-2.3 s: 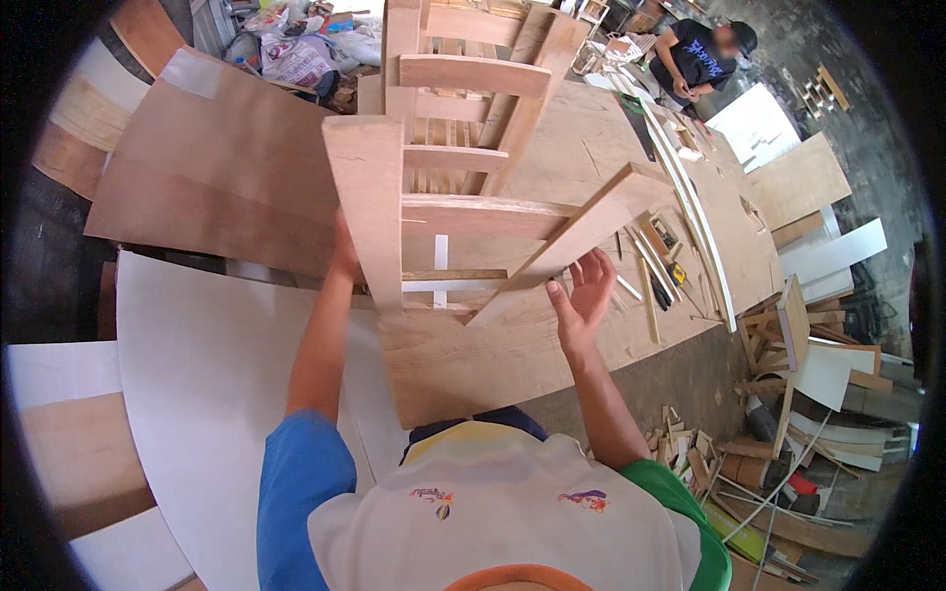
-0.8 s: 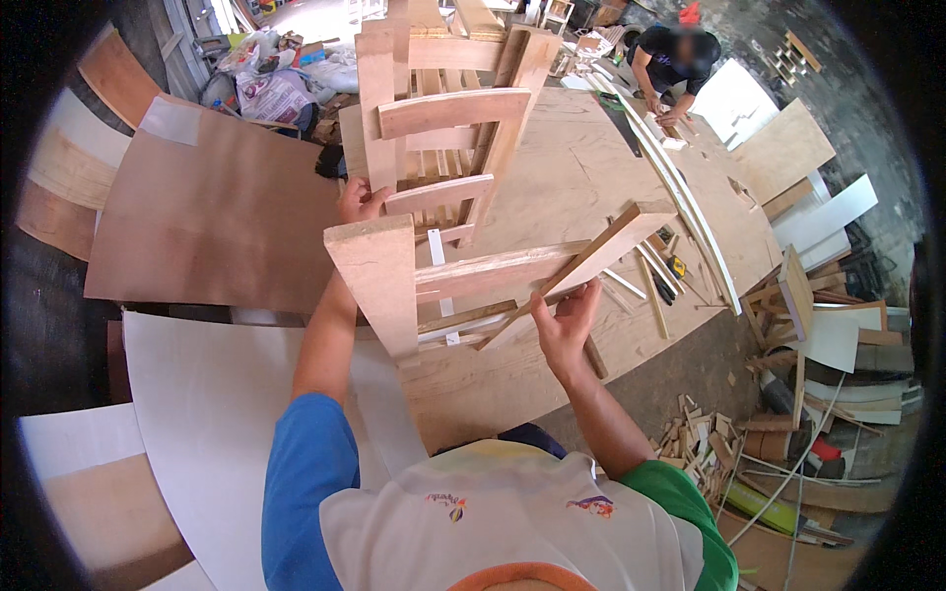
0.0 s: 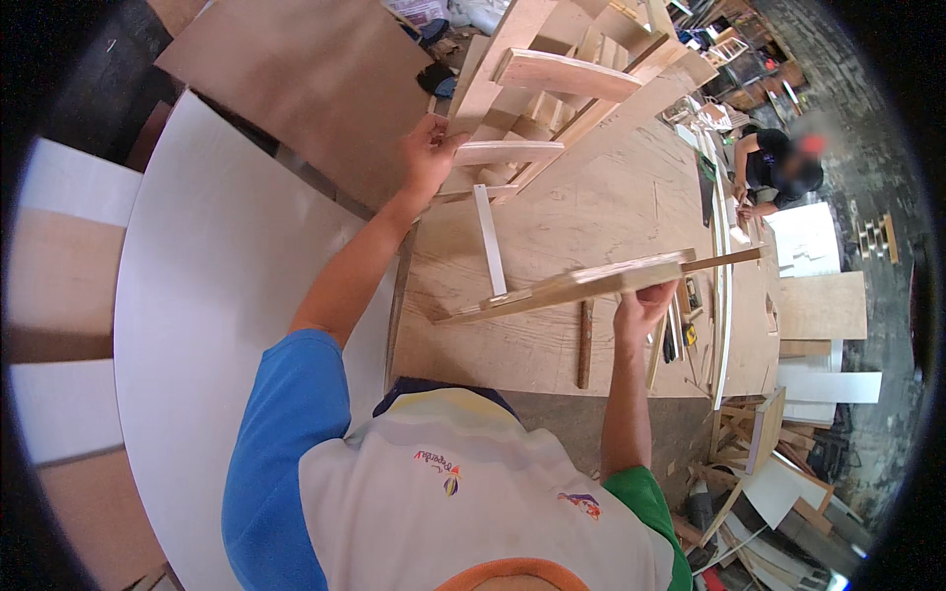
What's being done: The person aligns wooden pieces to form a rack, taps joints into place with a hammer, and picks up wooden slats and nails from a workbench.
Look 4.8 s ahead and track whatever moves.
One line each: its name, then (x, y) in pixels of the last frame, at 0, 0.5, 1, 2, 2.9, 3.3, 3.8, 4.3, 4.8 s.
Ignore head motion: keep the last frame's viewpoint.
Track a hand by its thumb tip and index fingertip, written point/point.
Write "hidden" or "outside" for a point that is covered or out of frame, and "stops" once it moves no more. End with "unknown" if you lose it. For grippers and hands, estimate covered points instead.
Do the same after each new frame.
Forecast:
wooden rack frame with white crosspiece: (489, 241) (502, 265) (494, 268) (492, 269) (497, 277) (496, 273) stops
left hand: (467, 136)/(452, 132) (458, 177)/(443, 178) (453, 196)/(434, 199) (446, 208)/(435, 191) (441, 215)/(430, 191) (438, 221)/(427, 195) (471, 346)/(475, 314) (486, 356)/(498, 325) (484, 361)/(495, 328)
right hand: (625, 274)/(665, 257) (651, 270)/(673, 245) (654, 278)/(681, 246) (658, 280)/(672, 261) (669, 404)/(745, 347) (664, 397)/(747, 354) (658, 401)/(753, 358) (656, 393)/(752, 361) (655, 392)/(755, 358)

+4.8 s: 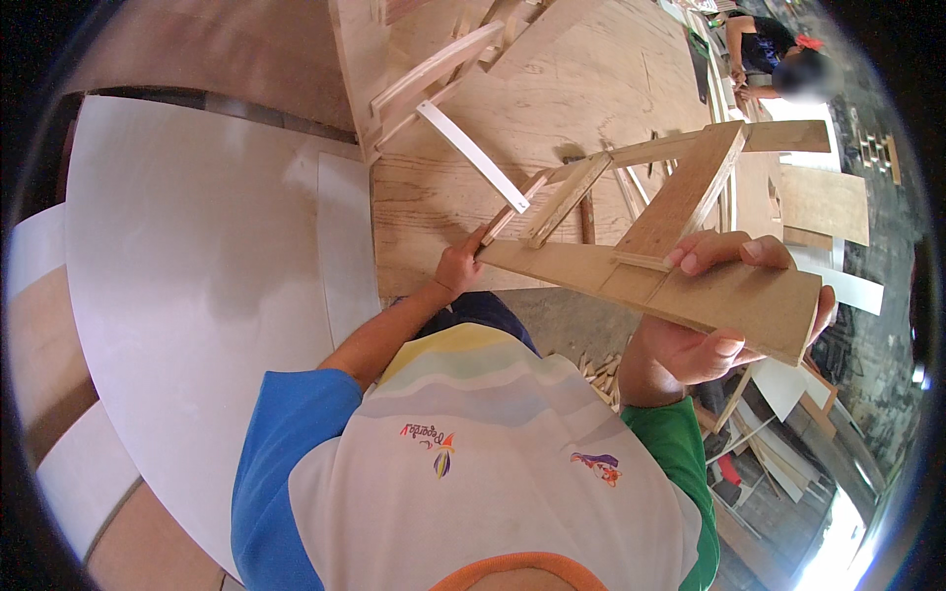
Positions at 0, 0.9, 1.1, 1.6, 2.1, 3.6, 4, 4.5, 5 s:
wooden rack frame with white crosspiece: (473, 157) (477, 159) (477, 161) (505, 176) (495, 175) (479, 151) (472, 147) (477, 149) (484, 170)
left hand: (478, 263)/(484, 224) (478, 258)/(477, 231) (482, 257)/(476, 232) (424, 229)/(394, 205) (380, 132)/(350, 92) (374, 122)/(363, 101) (364, 118)/(364, 106) (381, 124)/(376, 114) (384, 162)/(381, 160)
right hand: (735, 348)/(832, 290) (732, 341)/(833, 289) (731, 345)/(835, 288) (728, 340)/(831, 286) (685, 322)/(818, 278) (577, 168)/(595, 134) (562, 169)/(578, 145) (566, 161)/(579, 142) (574, 149)/(579, 126)

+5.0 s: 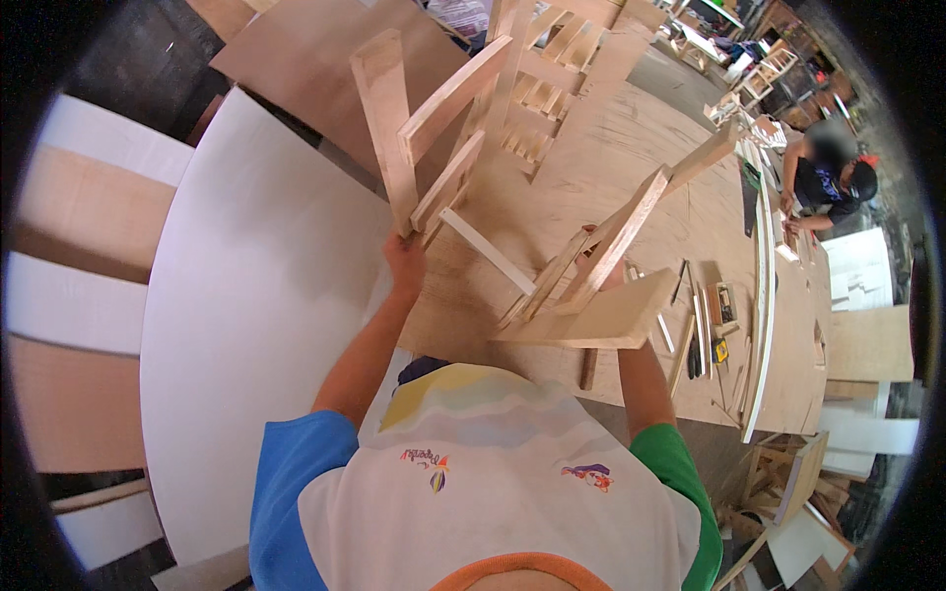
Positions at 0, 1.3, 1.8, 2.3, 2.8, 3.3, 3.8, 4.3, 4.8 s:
wooden rack frame with white crosspiece: (488, 251) (505, 282) (504, 285) (508, 282) (506, 283) (506, 283) (508, 282) (535, 283) (532, 287)
left hand: (420, 228)/(419, 226) (433, 307)/(432, 303) (436, 309)/(433, 308) (457, 324)/(441, 304) (447, 337)/(434, 303) (458, 385)/(462, 375) (531, 340)/(530, 322) (528, 340)/(525, 333) (531, 344)/(526, 339)
right hand: (577, 252)/(586, 233) (581, 234)/(576, 209) (579, 238)/(578, 210) (608, 310)/(617, 293) (578, 375)/(589, 363) (557, 377)/(575, 367) (543, 348)/(560, 328) (534, 357)/(548, 330) (537, 349)/(548, 323)

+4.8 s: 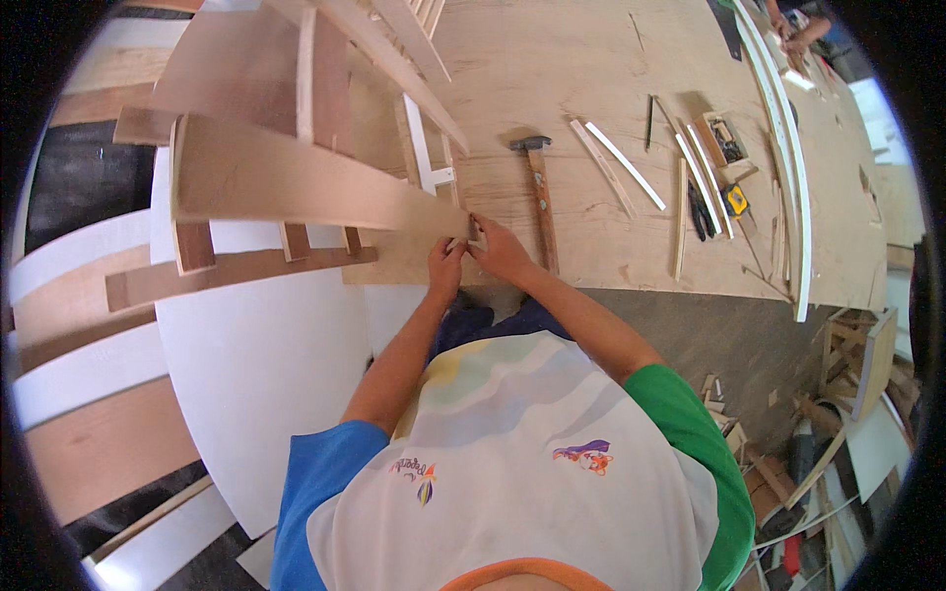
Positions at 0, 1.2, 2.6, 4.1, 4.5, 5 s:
wooden rack frame with white crosspiece: (421, 183) (394, 188) stops
left hand: (464, 241)/(464, 238) (470, 206)/(473, 193) (474, 209)/(478, 191) (482, 210)/(491, 195) stops
right hand: (470, 245)/(477, 213) (489, 230)/(487, 205) (466, 225)/(483, 214) (475, 219)/(487, 213) stops

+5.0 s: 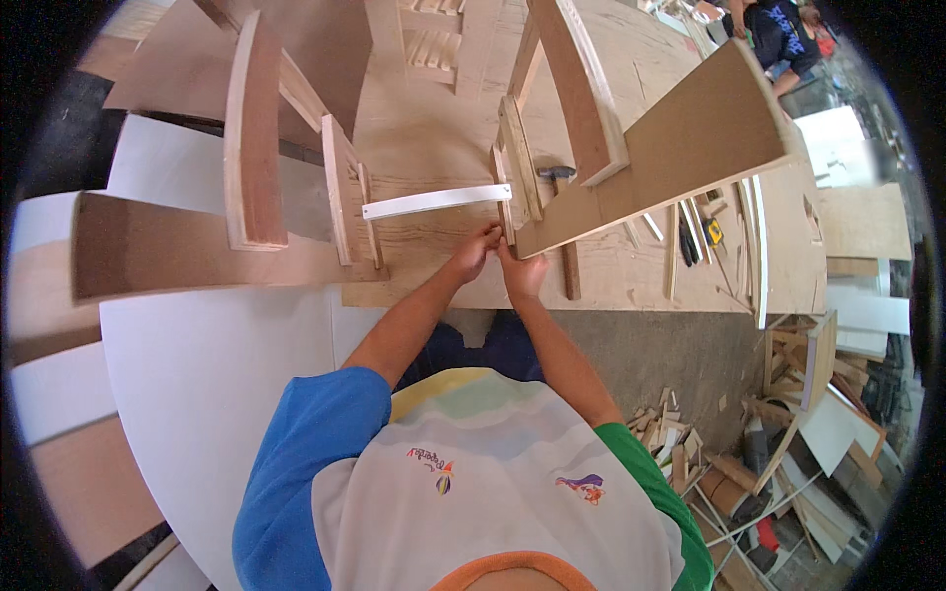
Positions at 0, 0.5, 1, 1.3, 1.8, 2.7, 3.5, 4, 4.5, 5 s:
left hand: (498, 228)/(508, 223) (445, 281)/(442, 276) (394, 270)/(371, 266) (384, 263)/(375, 271) (381, 266)/(372, 263) (385, 262)/(378, 264) (382, 265)/(374, 270) (386, 265)/(376, 272) (393, 286)/(376, 274) (390, 295)/(373, 282)
right hand: (503, 242)/(517, 234) (500, 248)/(518, 237) (504, 250)/(515, 234) (506, 247)/(515, 232) (505, 250)/(514, 234) (510, 239)/(516, 233) (513, 239)/(517, 230) (510, 242)/(517, 235) (515, 267)/(537, 249) (528, 295)/(540, 278)

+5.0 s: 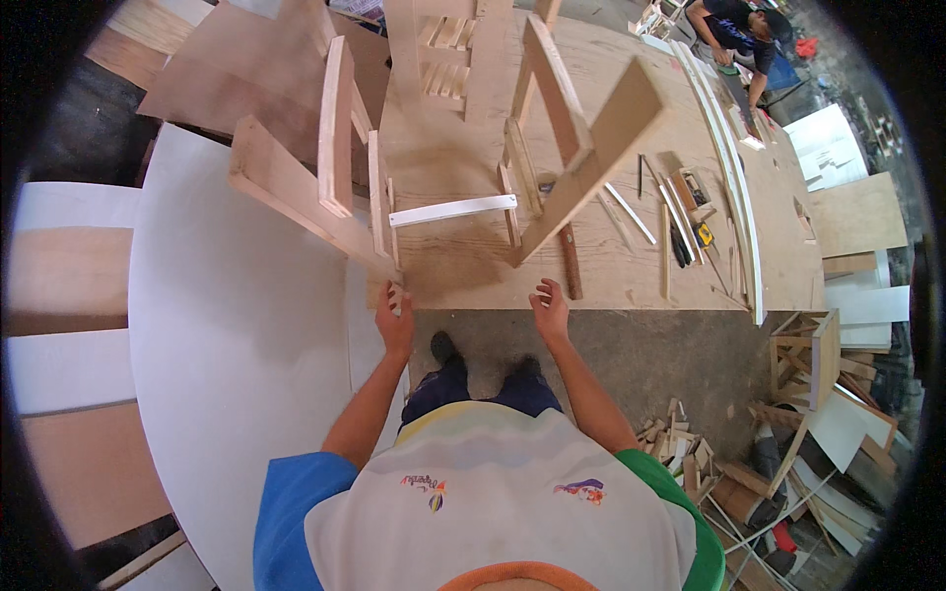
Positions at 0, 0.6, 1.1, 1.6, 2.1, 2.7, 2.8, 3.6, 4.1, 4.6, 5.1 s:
thin plain wooden slat: (610, 217) (610, 217) (610, 217) (606, 207) (615, 239) (648, 262) (663, 260) (664, 239) (664, 214) (686, 206) (686, 197)
left hand: (409, 295)/(393, 283) (559, 322)/(560, 315) (588, 289)/(591, 283) (610, 272)/(609, 267) (607, 246)/(605, 253) (631, 264)/(631, 276) (646, 264)/(644, 276) (653, 257)/(641, 242) (647, 240)/(648, 219) (669, 237)/(669, 220) (672, 228)/(670, 211)
right hand: (533, 296)/(543, 281) (602, 330)/(603, 322) (621, 284)/(623, 276) (608, 256)/(614, 238) (615, 288)/(605, 281) (662, 261)/(657, 257) (673, 271)/(668, 267) (689, 288)/(684, 285) (697, 231)/(694, 226) (688, 196)/(687, 194) (686, 193)/(686, 200)

